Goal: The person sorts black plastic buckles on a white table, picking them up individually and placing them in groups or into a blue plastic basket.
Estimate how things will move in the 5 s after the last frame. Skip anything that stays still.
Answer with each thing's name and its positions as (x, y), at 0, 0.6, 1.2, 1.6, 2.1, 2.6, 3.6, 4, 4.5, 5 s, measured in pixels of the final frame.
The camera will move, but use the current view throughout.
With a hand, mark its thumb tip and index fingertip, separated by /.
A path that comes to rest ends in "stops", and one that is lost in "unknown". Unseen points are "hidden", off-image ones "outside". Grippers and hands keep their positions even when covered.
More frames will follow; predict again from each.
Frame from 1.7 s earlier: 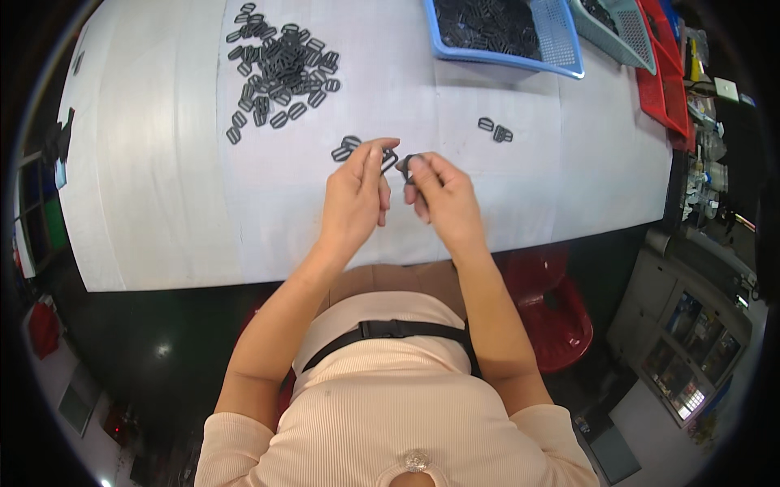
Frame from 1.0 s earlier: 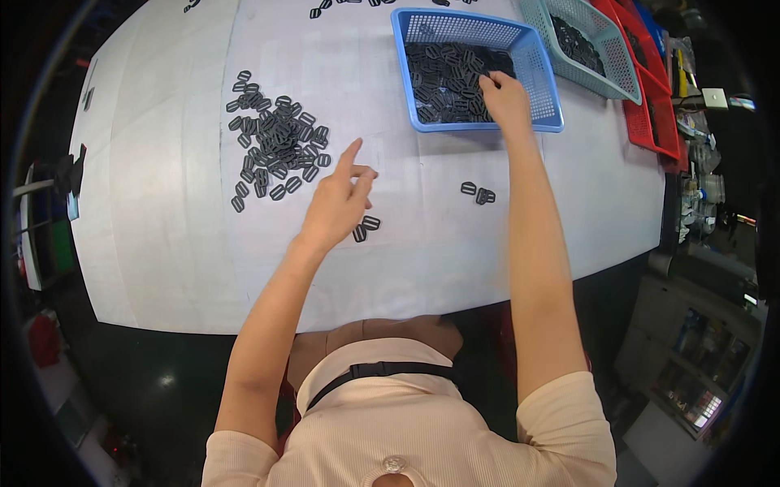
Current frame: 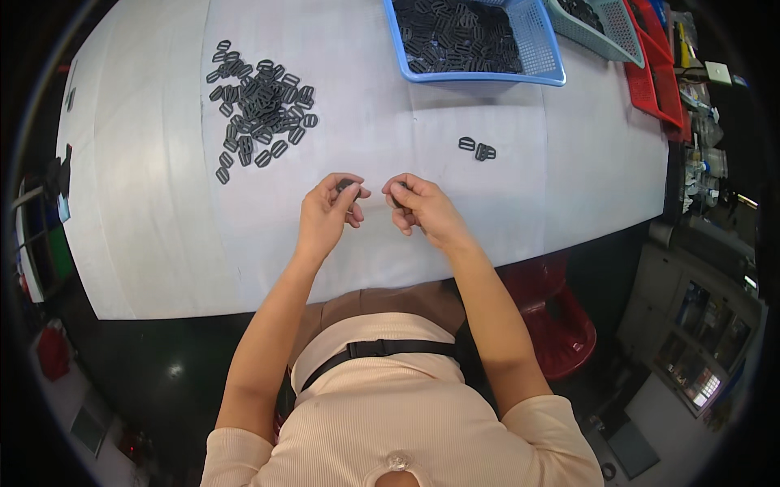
black plastic buckle: (346, 186) (350, 217) (340, 216) (307, 230) hidden hidden (361, 240) (379, 224) (440, 196) hidden
black plastic buckle: (397, 195) (415, 239) (409, 241) hidden hidden hidden hidden hidden hidden hidden
black plastic buckle: hidden (326, 188) (326, 188) (326, 188) (324, 185) (302, 217) hidden hidden hidden hidden
black plastic buckle: hidden (345, 184) (345, 184) (345, 184) (352, 184) (369, 203) (466, 173) (482, 160) stops
left hand: (360, 183)/(360, 188) (317, 183)/(364, 194) (333, 196)/(356, 201) (307, 205)/(318, 220) (334, 186)/(324, 176) (306, 194)/(319, 192) (359, 216)/(378, 222) (373, 207)/(384, 191) (429, 211)/(418, 152) (228, 86)/(215, 72)
right hand: (394, 182)/(388, 195) (450, 179)/(391, 196) (420, 209)/(396, 199) (345, 186)/(353, 180) (363, 191)/(370, 172) (379, 196)/(374, 191) (468, 159)/(461, 177) (480, 167)/(477, 175) (446, 158)/(432, 163) (402, 69)/(398, 43)

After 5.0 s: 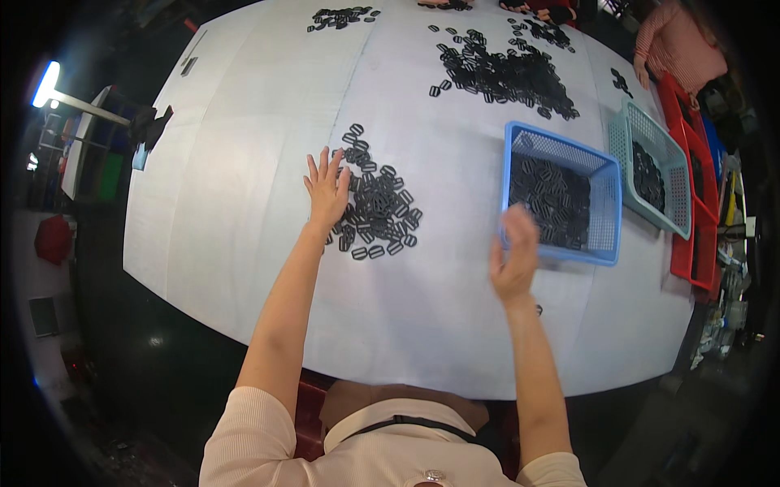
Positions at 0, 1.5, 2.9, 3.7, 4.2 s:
black plastic buckle: hidden (409, 293) hidden (424, 336) (435, 344)
stack of black plastic buckles: hidden (468, 250) (479, 303) (473, 342) (456, 351)
black plastic buckle: hidden (454, 288) (466, 299) hidden hidden
left hand: (350, 172)/(341, 152) (410, 295)/(415, 281) (448, 278)/(450, 265) (433, 319)/(443, 321) (437, 336)/(452, 327)
right hand: (498, 236)/(505, 218) (457, 253)/(457, 247) (461, 303)/(470, 299) (473, 325)/(460, 323) (442, 345)/(439, 348)

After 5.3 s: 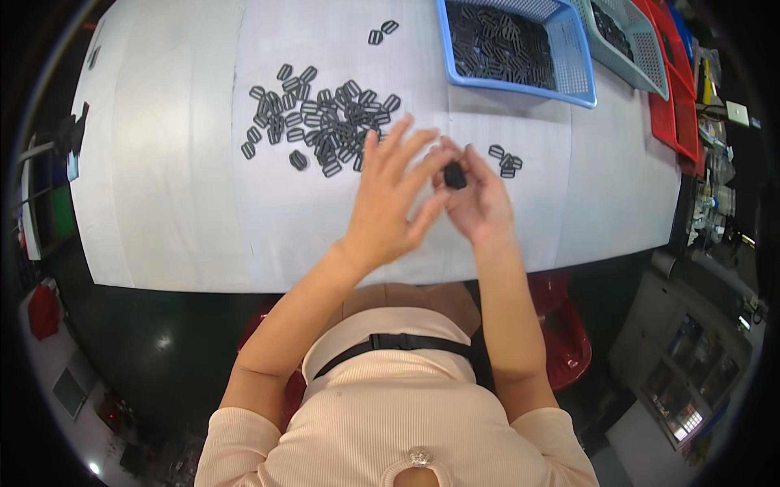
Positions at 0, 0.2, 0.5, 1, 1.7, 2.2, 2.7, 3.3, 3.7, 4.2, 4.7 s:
stack of black plastic buckles: (455, 175) (509, 76) hidden hidden hidden hidden hidden hidden hidden hidden hidden
black plastic buckle: (375, 38) (375, 38) (370, 64) (360, 119) (348, 208) (363, 246) (348, 253) hidden hidden hidden hidden
black plastic buckle: (389, 27) (389, 27) (389, 27) (382, 21) (377, 108) (373, 225) (364, 231) (344, 212) hidden hidden hidden
stack of black plastic buckles: hidden hidden hidden hidden (425, 165) (432, 218) (441, 219) (379, 227) (392, 196) (409, 157) (406, 218)
black plastic buckle: hidden hidden hidden hidden hidden hidden hidden hidden hidden (350, 169) (387, 201)
left hand: (426, 176)/(437, 148) (381, 82)/(378, 60) (392, 45)/(387, 23) (373, 27)/(371, 24) (353, 171)/(364, 183) (351, 192)/(389, 208) (332, 199)/(384, 201) (342, 205)/(356, 184) (338, 168)/(344, 180) (359, 168)/(361, 165) (378, 208)/(385, 216)
right hand: (483, 144)/(449, 140) (513, 60)/(507, 56) (472, 48)/(491, 32) (395, 111)/(390, 91) (421, 158)/(411, 163) (463, 188)/(419, 208) (455, 206)/(429, 204) (373, 216)/(364, 224) (401, 172)/(403, 187) (389, 156)/(398, 161) (398, 196)/(391, 205)

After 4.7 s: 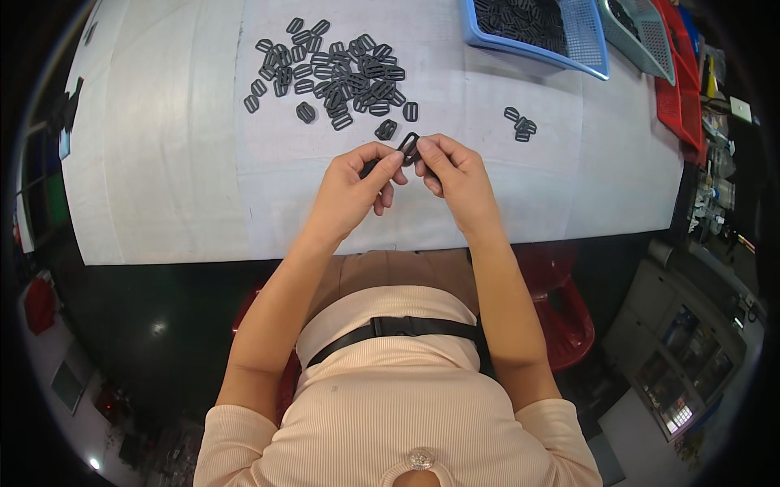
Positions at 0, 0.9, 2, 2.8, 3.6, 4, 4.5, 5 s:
stack of black plastic buckles: (428, 168) (505, 87) hidden hidden hidden hidden hidden hidden
black plastic buckle: hidden hidden (443, 137) hidden (463, 142) (482, 150) hidden hidden
black plastic buckle: hidden hidden hidden (411, 82) (411, 82) (411, 80) (408, 123) hidden
left hand: (398, 155)/(405, 166) (400, 109)/(399, 88) (422, 132)/(424, 125) (384, 83)/(375, 63) (418, 106)/(412, 96) (414, 88)/(407, 76) (409, 101)/(420, 114) (467, 83)/(468, 97)
right hand: (421, 142)/(411, 155) (523, 64)/(494, 59) (440, 131)/(437, 117) (428, 151)/(418, 164) (459, 130)/(451, 132) (485, 124)/(471, 138) (499, 29)/(494, 20) (497, 71)/(497, 81)

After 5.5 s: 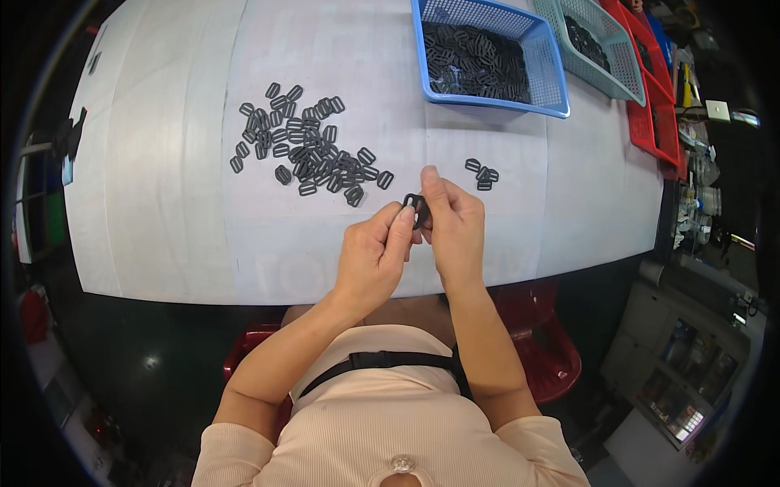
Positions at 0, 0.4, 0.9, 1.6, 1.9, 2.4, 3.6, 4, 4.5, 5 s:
black plastic buckle: (414, 209) (408, 214) (402, 212) (450, 130) hidden hidden hidden hidden hidden hidden
black plastic buckle: hidden hidden hidden (383, 237) (365, 208) (354, 210) hidden hidden hidden hidden
stack of black plastic buckles: hidden hidden hidden hidden (495, 103) (413, 208) (434, 216) (403, 226) (436, 221) (436, 214)
black plastic buckle: hidden hidden hidden hidden hidden hidden (385, 164) (397, 229) hidden hidden
black plastic buckle: hidden hidden hidden hidden hidden hidden (384, 179) (384, 179) (385, 178) (404, 197)
left hand: (408, 211)/(412, 233) (406, 218)/(408, 243) (397, 219)/(405, 239) (382, 213)/(393, 228) (370, 194)/(386, 191) (346, 195)/(369, 192) (376, 165)/(372, 162) (393, 225)/(383, 220) (383, 182)/(377, 168) (397, 204)/(393, 194)
right hand: (423, 181)/(415, 205) (423, 191)/(414, 219) (417, 192)/(408, 220) (455, 124)/(455, 145) (496, 73)/(487, 78) (442, 168)/(393, 189) (440, 187)/(417, 194) (399, 202)/(401, 216) (445, 189)/(424, 210) (414, 202)/(416, 198)

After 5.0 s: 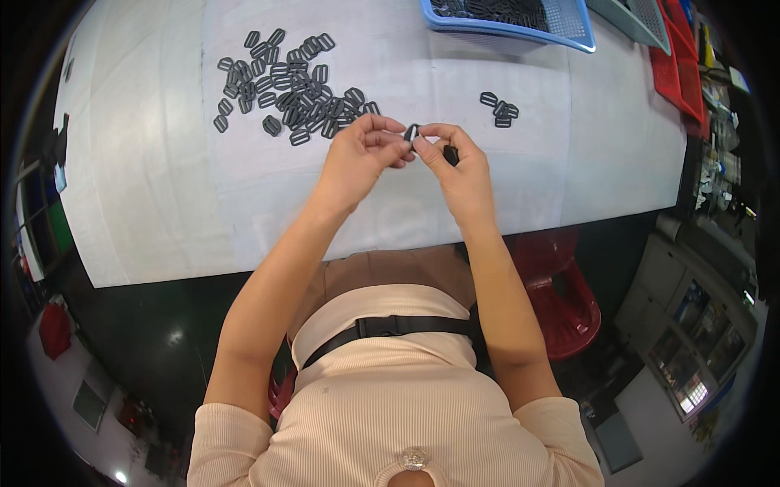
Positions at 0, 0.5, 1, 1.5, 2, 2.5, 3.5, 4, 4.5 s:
stack of black plastic buckles: (451, 155) (436, 154) (440, 181) (434, 159) (413, 150) outside hidden hidden hidden
black plastic buckle: hidden hidden (378, 99) (394, 141) hidden hidden hidden hidden hidden
black plastic buckle: hidden hidden hidden hidden hidden (341, 132) (406, 138) (432, 150) (433, 144)
left hand: (404, 144)/(398, 133) (359, 116)/(347, 103) (371, 111)/(375, 98) (381, 151)/(381, 143) (402, 163)/(395, 153) (353, 137)/(348, 125) (389, 131)/(388, 133) (410, 173)/(410, 172) (340, 145)/(341, 141)
right hand: (424, 141)/(426, 136) (434, 131)/(436, 162) (430, 138)/(409, 154) (404, 141)/(401, 151) (418, 110)/(415, 141) outside (420, 134)/(410, 138) (437, 127)/(420, 144) (454, 123)/(422, 137)

